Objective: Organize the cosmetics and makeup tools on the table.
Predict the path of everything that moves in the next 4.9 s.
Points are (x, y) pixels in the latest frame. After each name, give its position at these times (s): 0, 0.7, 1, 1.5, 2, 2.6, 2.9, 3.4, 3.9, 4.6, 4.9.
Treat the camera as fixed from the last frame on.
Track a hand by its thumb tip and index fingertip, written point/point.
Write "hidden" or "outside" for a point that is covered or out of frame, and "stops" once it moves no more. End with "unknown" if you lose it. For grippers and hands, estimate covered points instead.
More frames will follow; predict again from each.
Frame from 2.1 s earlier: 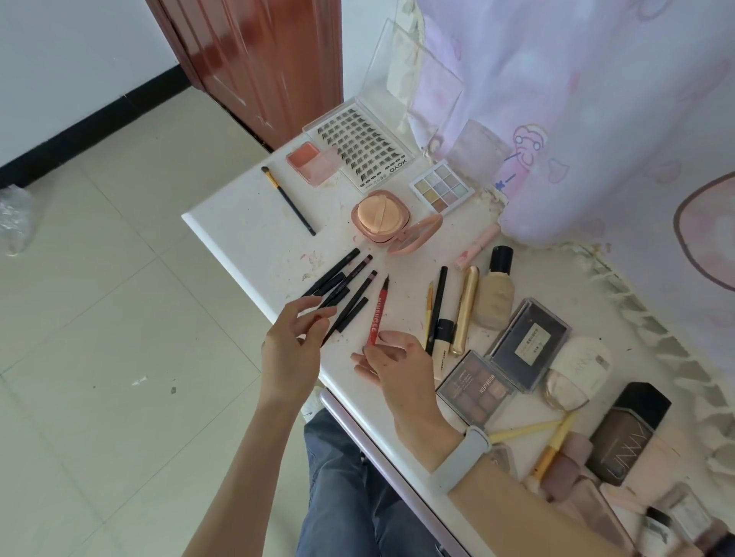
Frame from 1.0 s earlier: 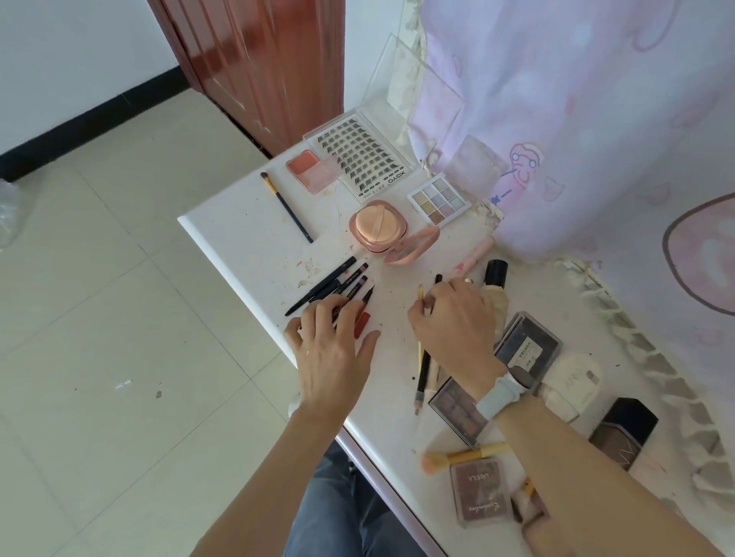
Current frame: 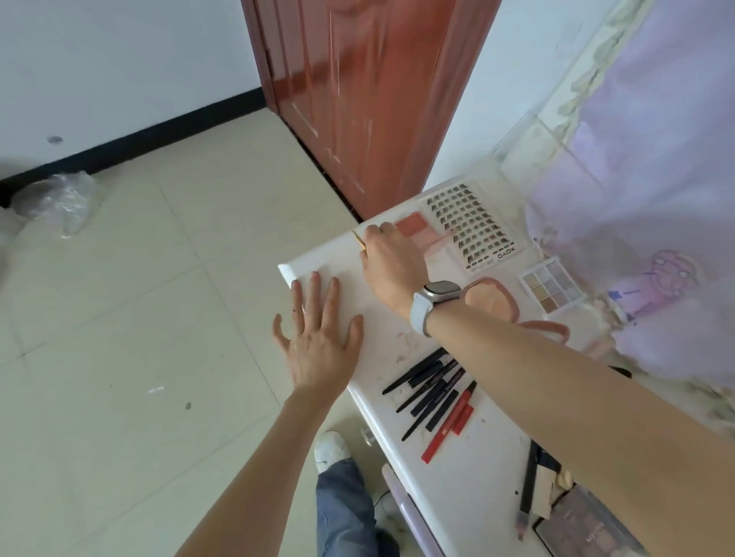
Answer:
thin yellow makeup brush: (363, 243) (390, 278) stops
long black eyebrow pencil: (529, 482) (529, 482) (531, 448) (568, 434) (597, 447) (712, 452) (493, 451) (499, 420) (484, 400) (472, 420) (472, 420)
cream lip gloss tube: (543, 492) (543, 492) (543, 492) (543, 492) (543, 492) (543, 492) (543, 489) (543, 485) (543, 481) (551, 500) (553, 523)
black lip gloss applicator cap: (549, 459) (549, 459) (549, 459) (549, 459) (549, 459) (549, 459) (549, 459) (547, 455) (546, 451) (579, 499) (581, 519)
left hand: (356, 315)/(332, 278) (446, 393)/(440, 362) (508, 490)/(502, 451) (531, 478)/(516, 433) (531, 466)/(527, 466) (496, 465)/(496, 434) (372, 447)/(402, 409) (461, 454)/(450, 403) (474, 442)/(473, 434) (560, 509)/(538, 472) (562, 524)/(532, 501)
right hand: (372, 246)/(371, 236) (541, 431)/(528, 422) (531, 404)/(548, 395) (577, 391)/(585, 369) (587, 424)/(570, 439) (691, 418)/(663, 429) (493, 483)/(471, 439) (529, 449)/(515, 430) (521, 481)/(525, 445) (570, 479)/(574, 470) (579, 475)/(568, 501)

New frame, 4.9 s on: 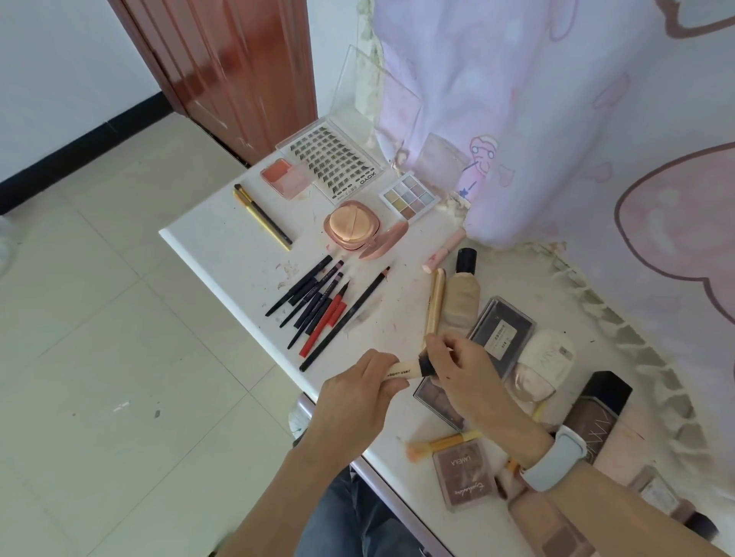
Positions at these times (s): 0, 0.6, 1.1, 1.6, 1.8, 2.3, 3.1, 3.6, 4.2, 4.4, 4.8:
cream lip gloss tube: (402, 371) (388, 380) (358, 367) (388, 334) (394, 331) (405, 330) stops
black lip gloss applicator cap: (427, 364) (419, 375) (473, 339) (415, 355) (416, 352) (421, 341) stops
gold mascara tube: (436, 295) (436, 295) (436, 295) (436, 295) (436, 295) (436, 295) (435, 286) (427, 291) (493, 296) (501, 332) (442, 490)
gold mascara wand cap: (431, 330) (431, 330) (431, 330) (431, 330) (431, 330) (431, 330) (437, 324) (439, 330) (536, 346) (574, 382) outside
left hand: (404, 368)/(396, 365) (394, 384)/(388, 373) (362, 363)/(364, 361) (391, 343)/(391, 324) (397, 342)/(394, 323) (398, 348)/(388, 311) (388, 377)/(382, 352) (390, 377)/(382, 353) (381, 384)/(384, 359) (387, 389)/(382, 349) (459, 493)/(437, 429)
right hand: (423, 332)/(420, 355) (416, 380)/(403, 353) (465, 351)/(461, 332) (407, 362)/(417, 350) (410, 359)/(420, 348) (420, 360)/(432, 335) (437, 323)/(448, 333) (437, 324)/(451, 335) (532, 333)/(522, 347) (559, 363)/(557, 367) (498, 470)/(492, 480)

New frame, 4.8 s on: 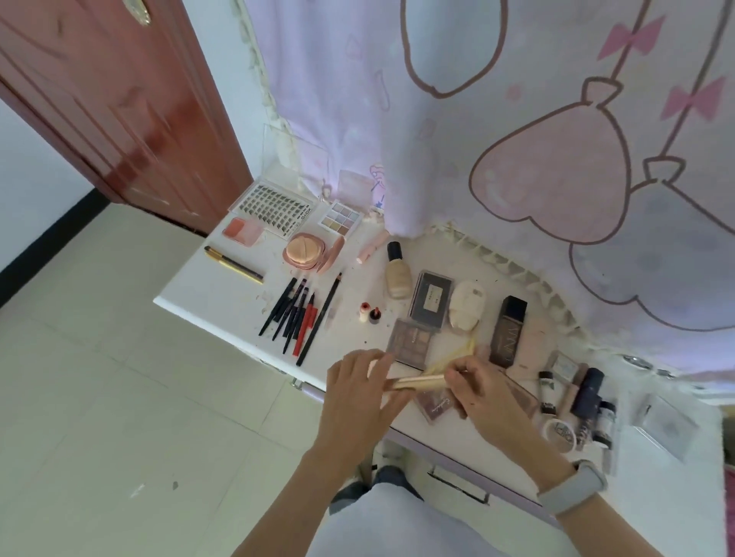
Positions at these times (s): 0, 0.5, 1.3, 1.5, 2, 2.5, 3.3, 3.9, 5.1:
gold mascara tube: (402, 384) (463, 413) (476, 432) (461, 436) (406, 414) (389, 399) (343, 368) (376, 353) (389, 370)
gold mascara wand cap: (436, 381) (498, 407) (516, 419) (497, 424) (446, 399) (451, 370) (394, 347) (420, 339) (401, 370)
brown nine-shade eyeshadow palette: (409, 343) (409, 343) (409, 343) (409, 343) (409, 343) (409, 343) (409, 343) (434, 332) (435, 335)
left hand: (417, 388)/(399, 362) (479, 406)/(470, 395) (474, 414)/(471, 437) (470, 427)/(451, 421) (428, 399)/(418, 395) (400, 393)/(399, 398) (346, 369)/(349, 367) (377, 355)/(369, 347) (365, 356)/(363, 338)
right hand: (441, 371)/(439, 378) (482, 386)/(482, 392) (485, 408)/(472, 389) (470, 398)/(476, 421) (440, 387)/(421, 380) (453, 368)/(444, 360) (386, 358)/(381, 358) (411, 346)/(410, 347) (422, 329)/(420, 334)

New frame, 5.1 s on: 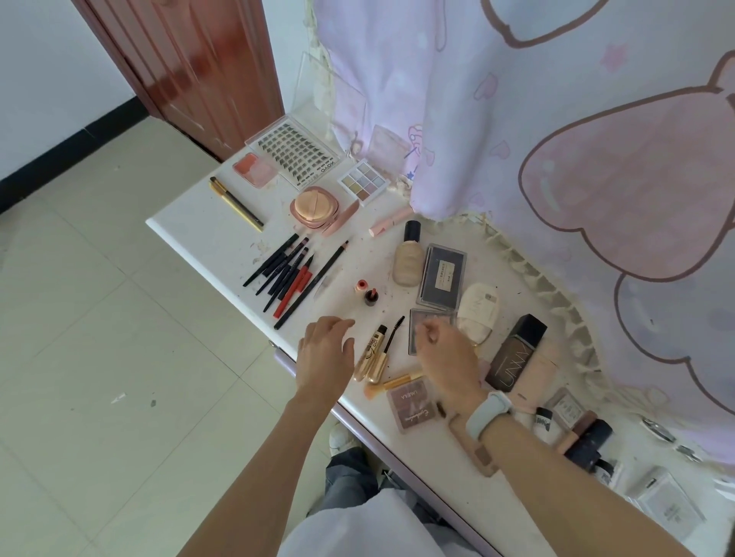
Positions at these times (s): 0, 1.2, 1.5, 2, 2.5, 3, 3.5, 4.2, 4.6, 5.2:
beige foundation bottle: (408, 263) (416, 259) (413, 286) (415, 294) (410, 283) (395, 280) (388, 281) (392, 279) (390, 286) (384, 289)
black foundation cap with wand: (412, 232) (443, 234) (444, 262) (452, 275) (454, 258) (433, 258) (431, 255) (436, 252) (455, 237) (462, 234)
left hand: (348, 336)/(352, 317) (353, 305)/(347, 287) (424, 299)/(405, 257) (422, 305)/(418, 275) (417, 294)/(411, 265) (400, 292)/(393, 262) (414, 301)/(387, 263) (418, 298)/(386, 253) (423, 304)/(388, 260) (414, 304)/(385, 266)
right hand: (417, 324)/(414, 329) (443, 215)/(444, 215) (444, 226)/(458, 247) (451, 243)/(461, 260) (460, 248)/(433, 222) (437, 225)/(438, 236) (447, 246)/(424, 244) (429, 228)/(433, 233) (465, 233)/(443, 227) (478, 228)/(461, 238)

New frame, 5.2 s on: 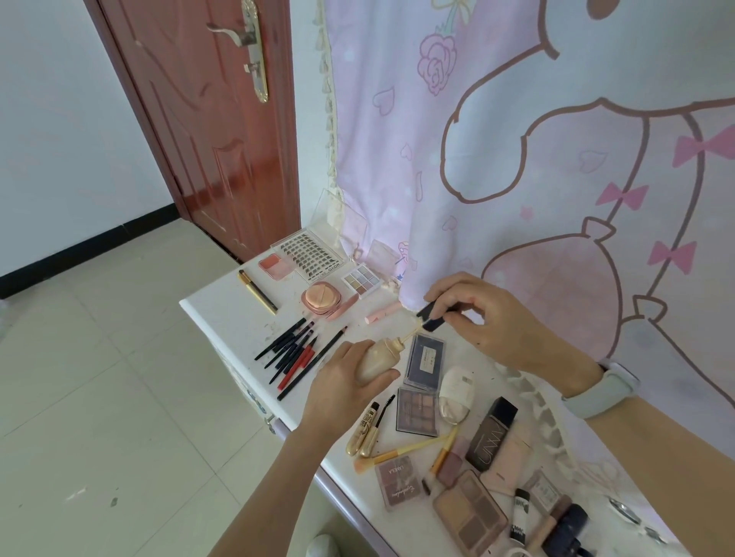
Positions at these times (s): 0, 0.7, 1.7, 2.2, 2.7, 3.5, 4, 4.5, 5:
beige foundation bottle: (378, 361) (377, 366) (385, 353) (350, 341) (315, 276) (328, 289) (359, 298) (386, 304) (388, 296)
black foundation cap with wand: (433, 316) (453, 308) (428, 326) (465, 299) (390, 293) (390, 302) (392, 289) (397, 291) (401, 287)
left hand: (401, 371)/(379, 343) (395, 377)/(378, 347) (404, 366)/(383, 338) (369, 351)/(357, 336) (329, 281)/(322, 282) (344, 301)/(339, 294) (375, 306)/(366, 292) (398, 313)/(389, 305) (402, 303)/(382, 294)
right hand: (445, 313)/(431, 317) (460, 300)/(444, 296) (436, 319)/(417, 320) (475, 301)/(463, 291) (395, 304)/(384, 298) (391, 314)/(388, 303) (393, 301)/(396, 290) (406, 311)/(409, 293) (418, 327)/(413, 311)

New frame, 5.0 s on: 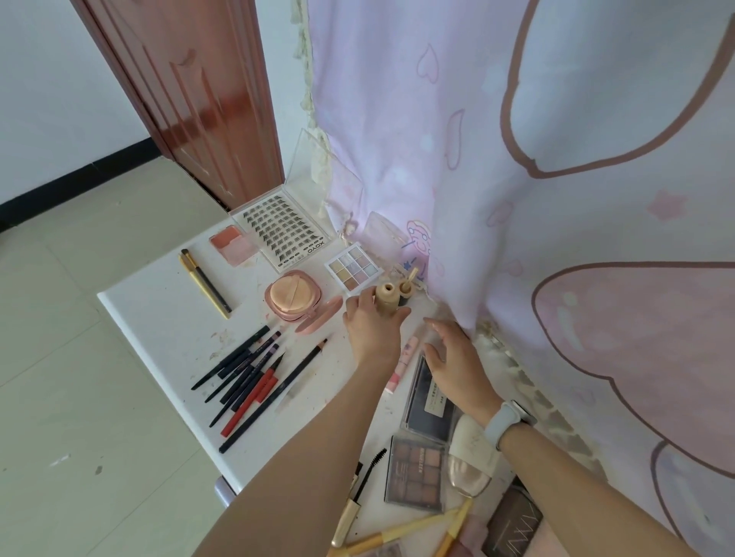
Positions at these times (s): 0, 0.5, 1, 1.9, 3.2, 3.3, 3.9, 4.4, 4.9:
slim pink lipstick: (396, 376) (400, 350) (401, 352) (342, 519) (293, 428) (296, 426) (325, 417) stops
pink lipstick cap: (409, 349) (410, 336) (420, 349) outside (335, 472) (335, 462) (341, 438) stops
black palette with white label: (431, 400) (431, 400) (431, 400) (431, 400) (431, 400) (431, 400) (431, 400) (430, 393) (426, 376)
left hand: (408, 308)/(380, 292) (390, 338)/(372, 315) (395, 355)/(393, 347) (346, 517)/(357, 500) (296, 442)/(299, 422) (302, 437)/(305, 419) (321, 432)/(325, 411) (305, 470)/(302, 439) (307, 482)/(306, 447)
right hand: (427, 342)/(422, 317) (423, 348)/(414, 324) (434, 360)/(429, 344) (363, 503)/(366, 504) (334, 454)/(338, 455) (330, 453)/(335, 449) (331, 447)/(351, 444) (409, 396)/(442, 376) (411, 382)/(447, 342)

